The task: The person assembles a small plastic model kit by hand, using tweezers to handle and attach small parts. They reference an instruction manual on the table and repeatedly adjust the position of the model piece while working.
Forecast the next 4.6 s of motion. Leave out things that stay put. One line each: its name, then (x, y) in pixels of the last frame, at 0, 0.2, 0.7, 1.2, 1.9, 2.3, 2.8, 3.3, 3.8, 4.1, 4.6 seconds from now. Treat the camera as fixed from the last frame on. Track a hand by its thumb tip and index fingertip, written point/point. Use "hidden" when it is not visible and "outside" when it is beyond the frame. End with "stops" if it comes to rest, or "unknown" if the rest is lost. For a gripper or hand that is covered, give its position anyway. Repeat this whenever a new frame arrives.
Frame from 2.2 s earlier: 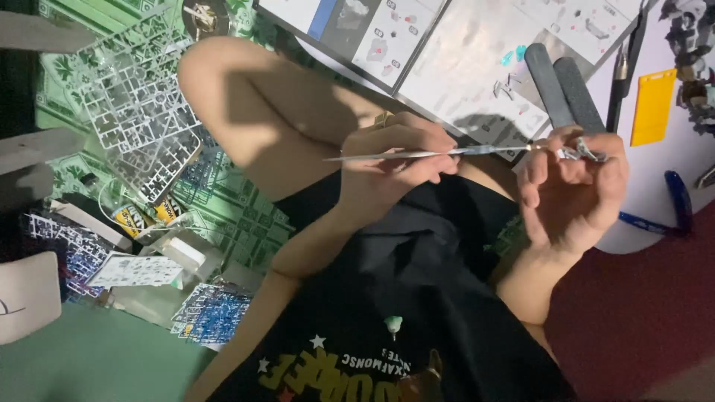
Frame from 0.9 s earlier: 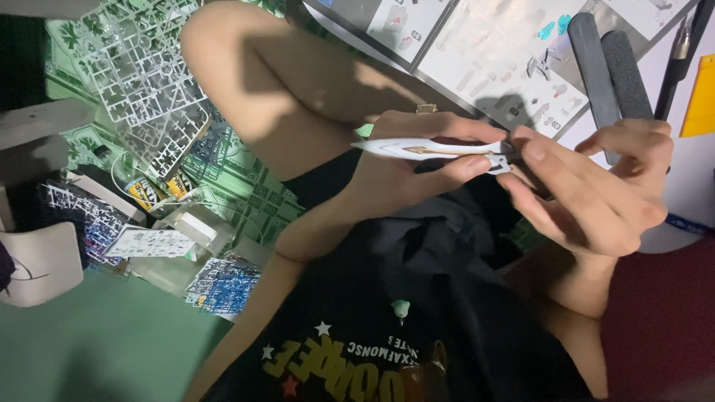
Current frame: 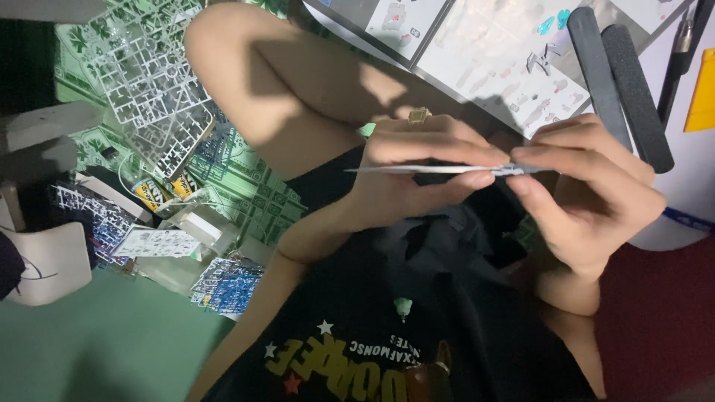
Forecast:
white and grey model sword: (447, 170) (454, 177) (447, 187) (447, 194) (459, 181) (464, 176) (464, 184) (456, 184) (445, 188) (458, 202) (537, 103)
small grey hilt piece: (508, 171) (511, 183) (514, 202) (515, 203) (522, 198) (528, 192) (533, 194) (523, 193) (505, 182) (513, 189) hidden
left hand: (485, 186)/(497, 166) (493, 196)/(502, 179) (499, 216)/(507, 193) (494, 216)/(503, 202) (497, 212)/(508, 176) (491, 202)/(513, 166) (497, 214)/(515, 183) (503, 212)/(515, 187) (504, 208)/(527, 169) (498, 201)/(522, 157) (505, 62)/(544, 20)
right hand: (503, 176)/(522, 154) (505, 184)/(525, 172) (506, 198)/(528, 186) (514, 191)/(537, 192) (531, 212)/(581, 180) (545, 205)/(561, 189) (554, 197)/(565, 186) (549, 195)/(550, 182) (527, 178)/(510, 174) (534, 176)/(509, 178) (554, 169)/(551, 148)

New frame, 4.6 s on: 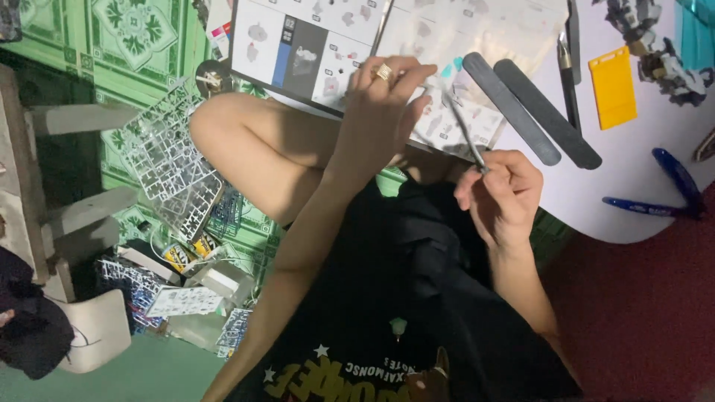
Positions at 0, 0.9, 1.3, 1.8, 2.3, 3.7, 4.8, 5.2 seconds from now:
white and grey model sword: (463, 125) (410, 176) (410, 189) (397, 171) (399, 186) (424, 207) stops
black hobby knife: (567, 84) (566, 71) (607, 78) (537, 161) (527, 236) (517, 241) stops
left hand: (425, 98)/(438, 64) (439, 183)/(437, 176) (441, 199)/(445, 190) (436, 176)/(432, 164) (435, 197)/(429, 176) (449, 215)/(449, 194) (444, 221)/(446, 195) (447, 219)/(456, 195)
right hand: (492, 176)/(485, 160) (561, 98)/(570, 74) (606, 69)/(606, 58) (550, 185)/(544, 171) (505, 232)/(498, 198) (476, 239)/(493, 209) (475, 232)/(490, 211) (481, 242)/(493, 206)

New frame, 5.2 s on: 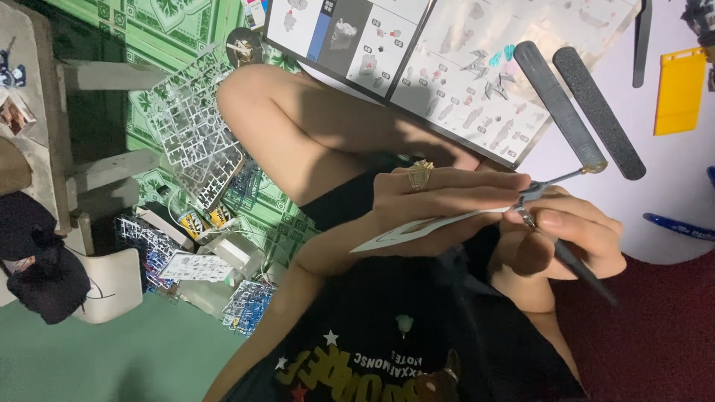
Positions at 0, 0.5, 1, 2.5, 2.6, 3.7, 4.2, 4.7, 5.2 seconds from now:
white and grey model sword: (469, 214) (468, 217) (465, 208) (580, 74) (581, 74) (585, 72) (588, 81) (631, 119) (569, 112)
black hobby knife: (564, 254) (561, 253) (688, 219) (687, 116) (685, 115) (679, 111) (674, 112) (662, 128) (654, 129)
left hand: (492, 227)/(510, 205) (494, 229)/(513, 203) (490, 222)/(491, 212) (554, 126)/(576, 99) (552, 125)/(575, 99) (551, 115)/(572, 94) (550, 114)/(574, 89) (563, 159)/(586, 128) (548, 167)/(544, 141)
right hand: (525, 255)/(544, 217) (524, 249)/(544, 221) (673, 148)/(684, 127) (590, 119)/(608, 109) (590, 119)/(606, 106) (600, 112)/(610, 112) (600, 121)/(604, 122) (618, 177)/(596, 171) (566, 171)/(552, 161)

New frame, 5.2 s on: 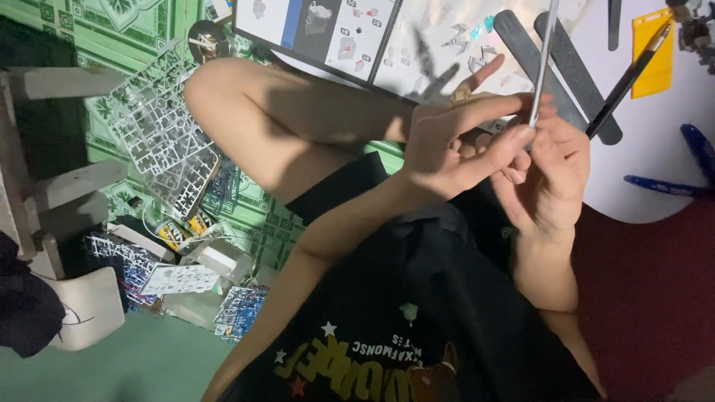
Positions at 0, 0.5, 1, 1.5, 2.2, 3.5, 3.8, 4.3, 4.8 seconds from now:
white and grey model sword: (541, 78) (535, 80) (522, 56) (556, 58) (507, 206) (461, 192) (461, 196) (451, 196) (453, 192)
black hobby knife: (622, 87) (632, 85) (633, 77) (624, 83) (655, 92) (699, 174) outside (606, 209) (590, 214)
left hand: (527, 135)/(521, 108) (506, 124)/(509, 108) (507, 120)/(519, 77) (510, 116)/(518, 81) (534, 210)/(540, 210) (507, 209)/(506, 201) (507, 207)/(495, 198) (500, 202)/(507, 202) (505, 202)/(507, 193)
right hand: (544, 138)/(530, 130) (537, 134)/(526, 135) (544, 82)/(550, 80) (563, 109)/(573, 104) (660, 79)/(705, 38) (701, 167)/(708, 148) outside (538, 216)/(566, 180) (523, 188)/(542, 173)

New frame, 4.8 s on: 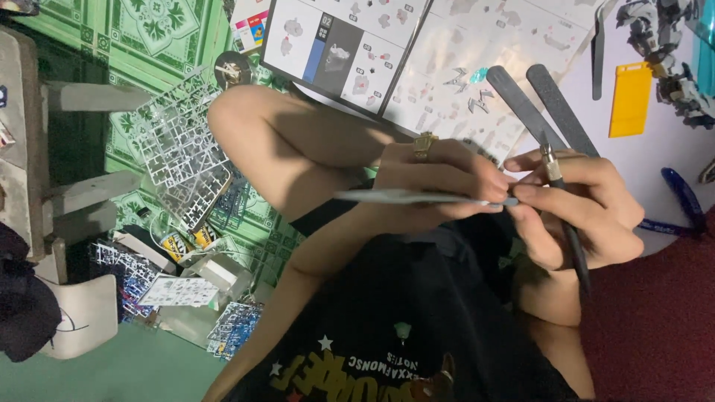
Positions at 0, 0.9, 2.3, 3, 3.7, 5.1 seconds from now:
white and grey model sword: (447, 199) (461, 205) (457, 199) (458, 197) (456, 198) (462, 207)
black hobby knife: (567, 223) (579, 263) (569, 244) stops
left hand: (492, 208)/(493, 198) (490, 219)/(489, 200) (490, 214)/(501, 191) (493, 213)/(504, 195) (495, 206)/(505, 197) (498, 207)/(514, 199)
right hand: (510, 199)/(526, 186) (567, 235)/(554, 215) (563, 210)/(543, 198) (566, 224)/(543, 199) (556, 218)/(536, 198) (564, 218)/(544, 200)

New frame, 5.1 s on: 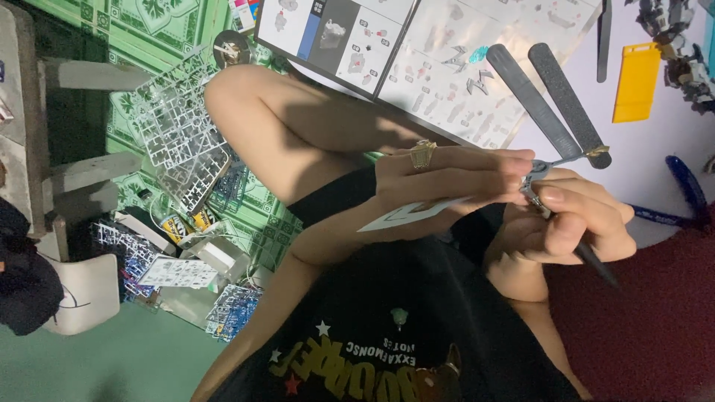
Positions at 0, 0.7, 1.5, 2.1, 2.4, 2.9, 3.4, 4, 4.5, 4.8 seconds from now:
white and grey model sword: (467, 200) (466, 201) (461, 195) (477, 210) (475, 212) (477, 189) (506, 175) (579, 86) (579, 90) (641, 102)
black hobby knife: (575, 242) (578, 247) (575, 235) (595, 235) (638, 251) (657, 116) (661, 103) stops
left hand: (506, 200)/(524, 193) (506, 205)/(517, 195) (502, 200)/(505, 182) (507, 220)/(517, 201) (490, 216)/(509, 208) (504, 205)/(507, 196) (490, 166)/(527, 165) (527, 137)/(550, 105) (532, 122)/(564, 90) (534, 127)/(561, 97)
right hand: (574, 214)/(553, 195) (575, 216)/(556, 199) (563, 198)/(548, 191) (540, 203)/(589, 174) (620, 187)/(643, 175) (691, 76)/(689, 43) (543, 204)/(530, 190) (578, 118)/(589, 114) (589, 117)/(592, 111) (615, 128)/(628, 130)

